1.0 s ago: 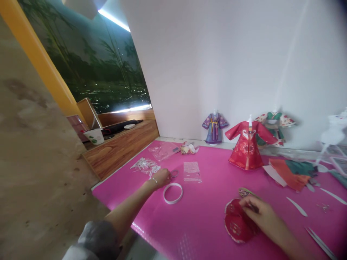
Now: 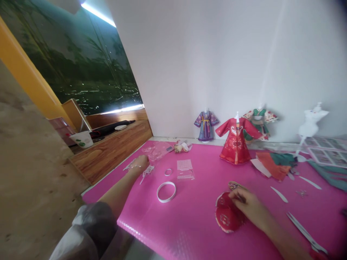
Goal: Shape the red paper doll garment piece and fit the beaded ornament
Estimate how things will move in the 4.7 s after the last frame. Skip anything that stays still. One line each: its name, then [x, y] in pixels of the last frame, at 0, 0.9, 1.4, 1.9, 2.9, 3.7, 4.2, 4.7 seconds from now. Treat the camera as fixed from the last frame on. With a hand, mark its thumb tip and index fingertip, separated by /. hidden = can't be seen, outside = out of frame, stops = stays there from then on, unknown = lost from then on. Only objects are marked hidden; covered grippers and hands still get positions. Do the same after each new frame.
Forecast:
red paper garment piece: [228, 212] [228, 212] [228, 212] [228, 212] [229, 212] [229, 211] [231, 211] [230, 221]
right hand: [234, 199]/[230, 199] [234, 200]/[230, 199] [234, 199]/[230, 199] [234, 199]/[230, 199] [234, 198]/[230, 197] [235, 203]/[225, 186] [240, 198]/[229, 186] [240, 196]/[228, 187]

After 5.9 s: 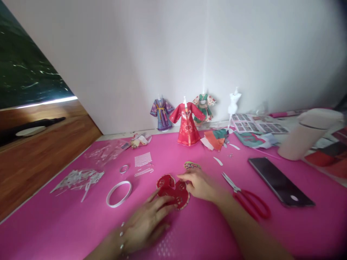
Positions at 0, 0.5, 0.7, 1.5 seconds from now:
left hand: [165, 220]/[180, 208] [172, 183]/[176, 178] [172, 182]/[175, 178] [170, 183]/[189, 191]
right hand: [191, 184]/[178, 183] [192, 172]/[180, 165] [190, 173]/[177, 166] [241, 198]/[239, 198]

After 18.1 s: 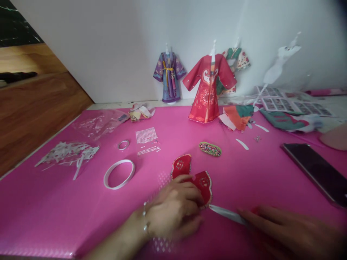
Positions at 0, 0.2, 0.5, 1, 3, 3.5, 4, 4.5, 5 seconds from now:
red paper garment piece: [194, 181] [194, 180] [194, 182] [193, 181] [193, 179] [193, 181] [191, 183] [187, 178] [187, 179]
red-handled scissors: [252, 222] [251, 220] [249, 217] [241, 212] hidden [243, 196] [245, 193] stops
left hand: [204, 220]/[201, 224] [202, 207]/[201, 207] [197, 197]/[201, 199] [197, 202]/[201, 203] [205, 206]/[200, 202] [199, 197]/[200, 202] [179, 165]/[179, 171] [176, 160]/[175, 166] [175, 159]/[174, 166]

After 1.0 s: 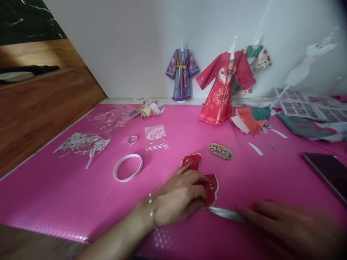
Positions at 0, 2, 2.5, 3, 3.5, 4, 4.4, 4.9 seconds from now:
red paper garment piece: [202, 182] [201, 180] [202, 181] [199, 183] [195, 178] [194, 178] [193, 176] [192, 176]
red-handled scissors: [250, 220] hidden [255, 203] [258, 200] stops
left hand: [206, 204]/[209, 205] [213, 209]/[208, 204] [207, 198]/[209, 203] [189, 164]/[188, 170] [185, 158]/[183, 164] stops

